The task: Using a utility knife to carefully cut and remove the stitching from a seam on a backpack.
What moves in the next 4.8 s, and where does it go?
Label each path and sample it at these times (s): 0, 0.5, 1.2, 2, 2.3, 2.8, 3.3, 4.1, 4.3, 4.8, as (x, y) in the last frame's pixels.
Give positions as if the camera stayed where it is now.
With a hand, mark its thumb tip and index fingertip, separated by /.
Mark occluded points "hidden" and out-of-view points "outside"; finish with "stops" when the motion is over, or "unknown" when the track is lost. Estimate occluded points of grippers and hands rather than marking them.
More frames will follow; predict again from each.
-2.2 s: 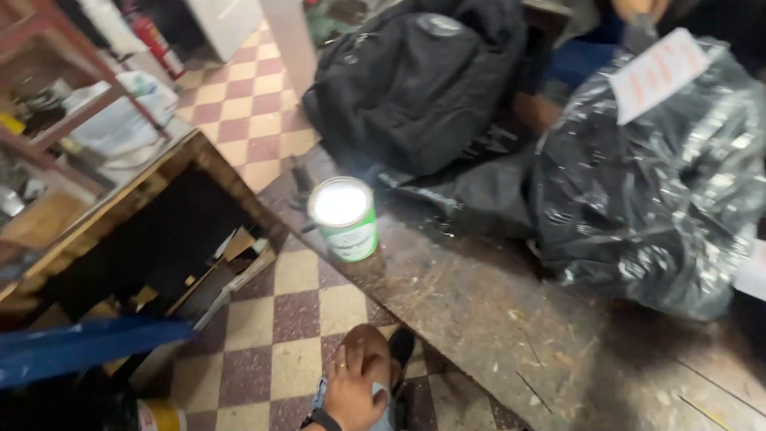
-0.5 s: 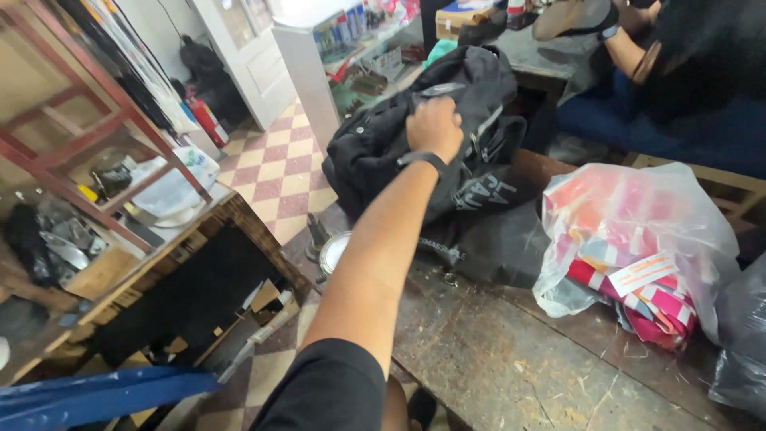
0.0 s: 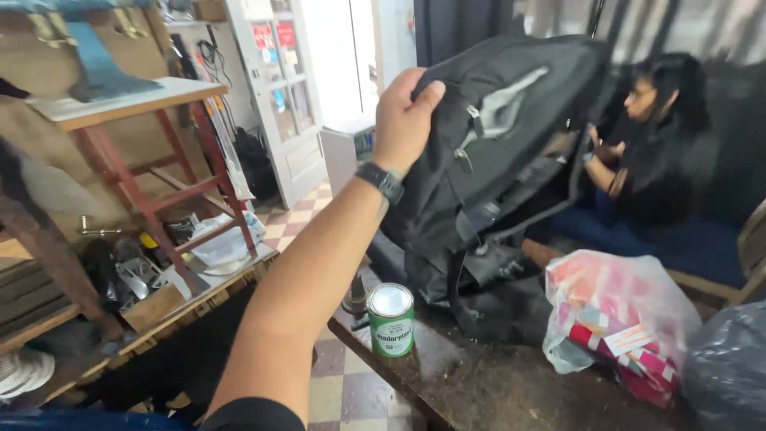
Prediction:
black backpack: (491, 156) outside outside outside outside outside outside outside stops
left hand: (437, 84)/(438, 83) (409, 340)/(429, 324) (515, 401)/(532, 381) outside outside outside outside outside outside outside

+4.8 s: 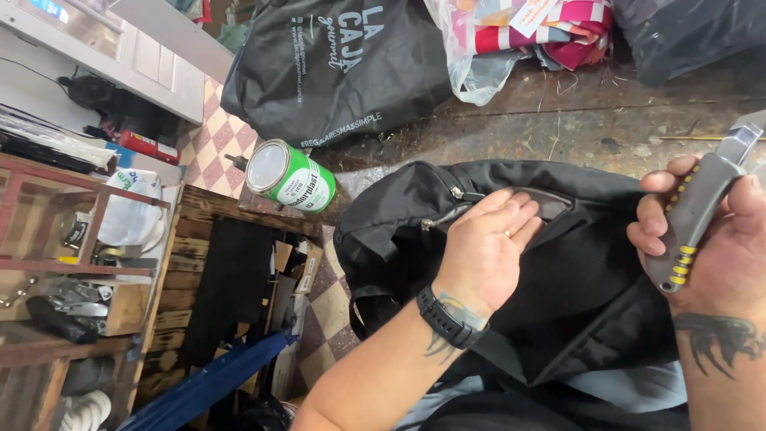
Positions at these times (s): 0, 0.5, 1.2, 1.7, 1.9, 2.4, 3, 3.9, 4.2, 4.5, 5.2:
black backpack: (515, 269) (520, 267) (532, 276) (520, 276) (506, 276) (506, 262) (497, 261) (462, 272) (454, 275) (447, 280) (408, 280)
gray and yellow utility knife: (698, 210) (697, 214) (664, 216) (660, 230) (642, 243) (644, 247) (623, 257) (425, 204) (426, 202) (445, 209) (424, 272)
left hand: (516, 205)/(518, 187) (536, 190)/(540, 185) (576, 186)/(566, 200) (489, 265)/(485, 237) (395, 242)/(397, 220) (416, 229)/(411, 236) (429, 233)/(428, 237) (382, 216)/(370, 258) (364, 218)/(364, 257) (359, 220)/(364, 254) (359, 218)/(342, 192)
right hand: (743, 187)/(679, 170) (733, 186)/(678, 173) (691, 199)/(646, 172) (663, 206)/(662, 187) (668, 199)/(663, 173) (681, 182)/(638, 178) (633, 201)/(627, 200) (426, 221)/(455, 197) (430, 217)/(450, 205) (453, 219)/(465, 210) (453, 253)/(460, 218)

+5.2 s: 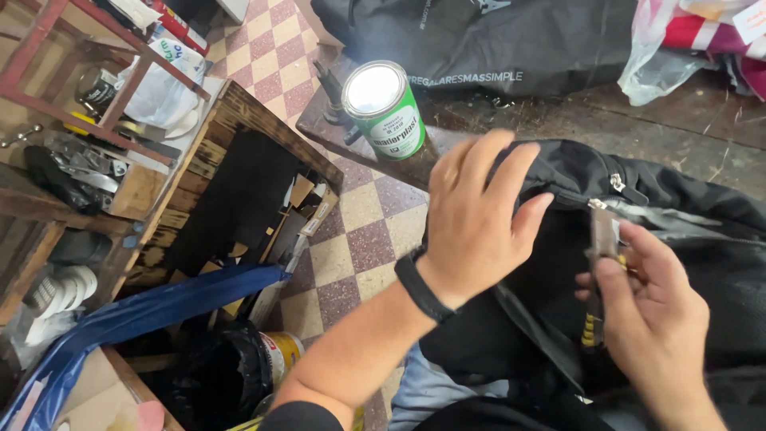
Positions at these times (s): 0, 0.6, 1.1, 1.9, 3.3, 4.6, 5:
black backpack: (592, 281) (588, 278) (583, 279) (580, 282) (571, 284) (567, 277) (570, 277)
gray and yellow utility knife: (600, 275) (581, 263) (581, 266) (584, 267) (589, 263) (593, 252) (592, 258)
left hand: (545, 188)/(531, 151) (544, 173)/(539, 181) (546, 179)/(543, 179) (549, 176)/(541, 186) (546, 169)/(507, 189) (551, 166)/(506, 180) (554, 167)/(508, 180)
right hand: (606, 261)/(620, 225) (582, 240)/(592, 205) (581, 242)/(588, 208) (581, 236)/(587, 208) (580, 243)/(577, 209) (588, 235)/(586, 205) (586, 234)/(586, 205)

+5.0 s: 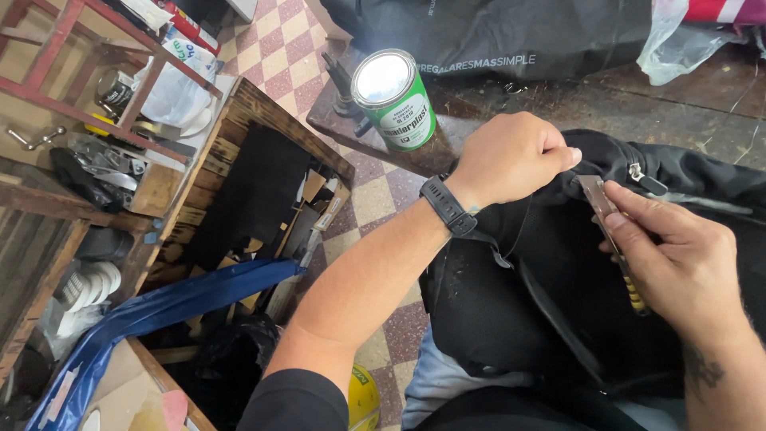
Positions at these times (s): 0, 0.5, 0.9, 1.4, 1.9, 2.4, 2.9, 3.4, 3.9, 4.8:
black backpack: (592, 263) (595, 267) (621, 279) (654, 271) (666, 270) (665, 268) (615, 261) (585, 255) (574, 253) (570, 253)
gray and yellow utility knife: (615, 243) (616, 246) (613, 250) (628, 255) (656, 244) (660, 245) (613, 241) (596, 236) (593, 239) (600, 230)
left hand: (575, 149)/(526, 163) (573, 148)/(526, 164) (575, 148)/(524, 164) (581, 156)/(558, 174) (576, 149)/(558, 169) (578, 152)/(572, 158) (557, 141)/(529, 172) (557, 143)/(515, 167) (552, 148)/(526, 178) (559, 149)/(526, 175)
right hand: (609, 218)/(608, 188) (614, 216)/(611, 187) (612, 221)/(605, 191) (631, 227)/(624, 191) (666, 213)/(650, 174) (671, 213)/(656, 175) (610, 214)/(612, 181) (591, 210)/(595, 180) (586, 210)/(588, 183) (592, 215)/(589, 183)

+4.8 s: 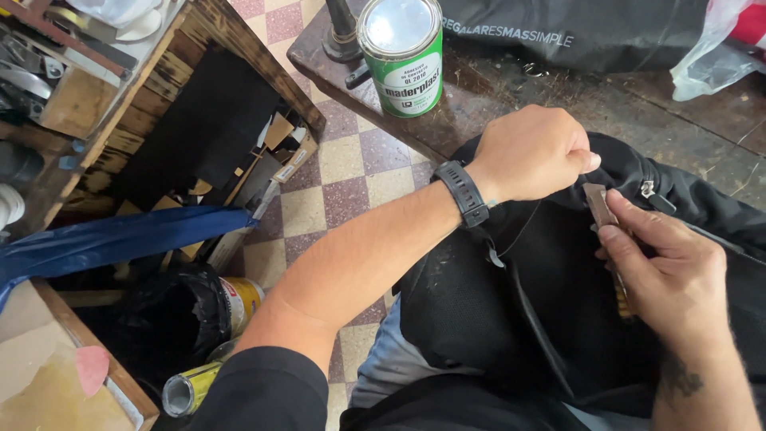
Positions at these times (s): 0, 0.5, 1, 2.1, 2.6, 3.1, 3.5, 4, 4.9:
gray and yellow utility knife: (612, 249) (610, 250) (610, 247) (604, 250) (609, 250) (603, 246) (600, 229) (601, 222) (610, 231)
left hand: (592, 154)/(552, 177) (591, 155)/(548, 163) (588, 154)/(546, 159) (584, 159)/(538, 168) (583, 157)/(535, 163) (582, 159)/(537, 169) (581, 160)/(537, 167) stops

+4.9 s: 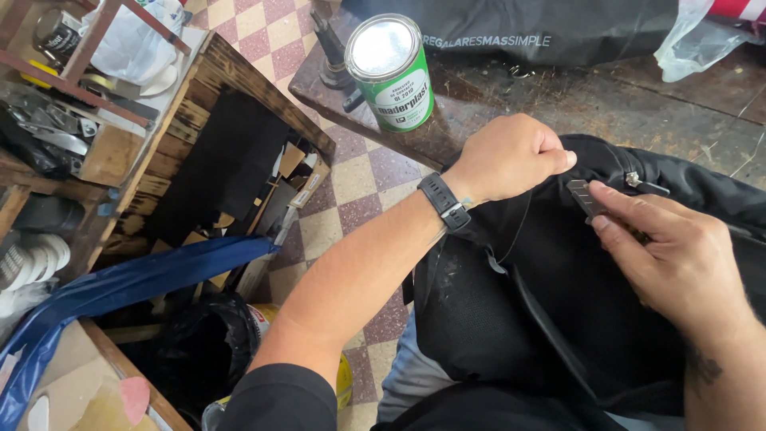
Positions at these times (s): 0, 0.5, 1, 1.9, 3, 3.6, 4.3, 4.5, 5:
black backpack: (586, 273) (584, 273) (596, 275) (664, 293) (727, 309) (732, 323) (736, 326) (738, 329) (745, 331)
gray and yellow utility knife: (604, 218) (608, 216) (667, 266) outside outside outside outside outside (751, 354)
left hand: (571, 153)/(523, 160) (569, 153)/(521, 163) (559, 163)/(577, 146) outside/(756, 263) outside outside outside outside outside
right hand: (602, 224)/(597, 190) (612, 224)/(608, 187) (667, 241)/(700, 195) outside outside outside (764, 346)/outside outside (760, 332)/outside

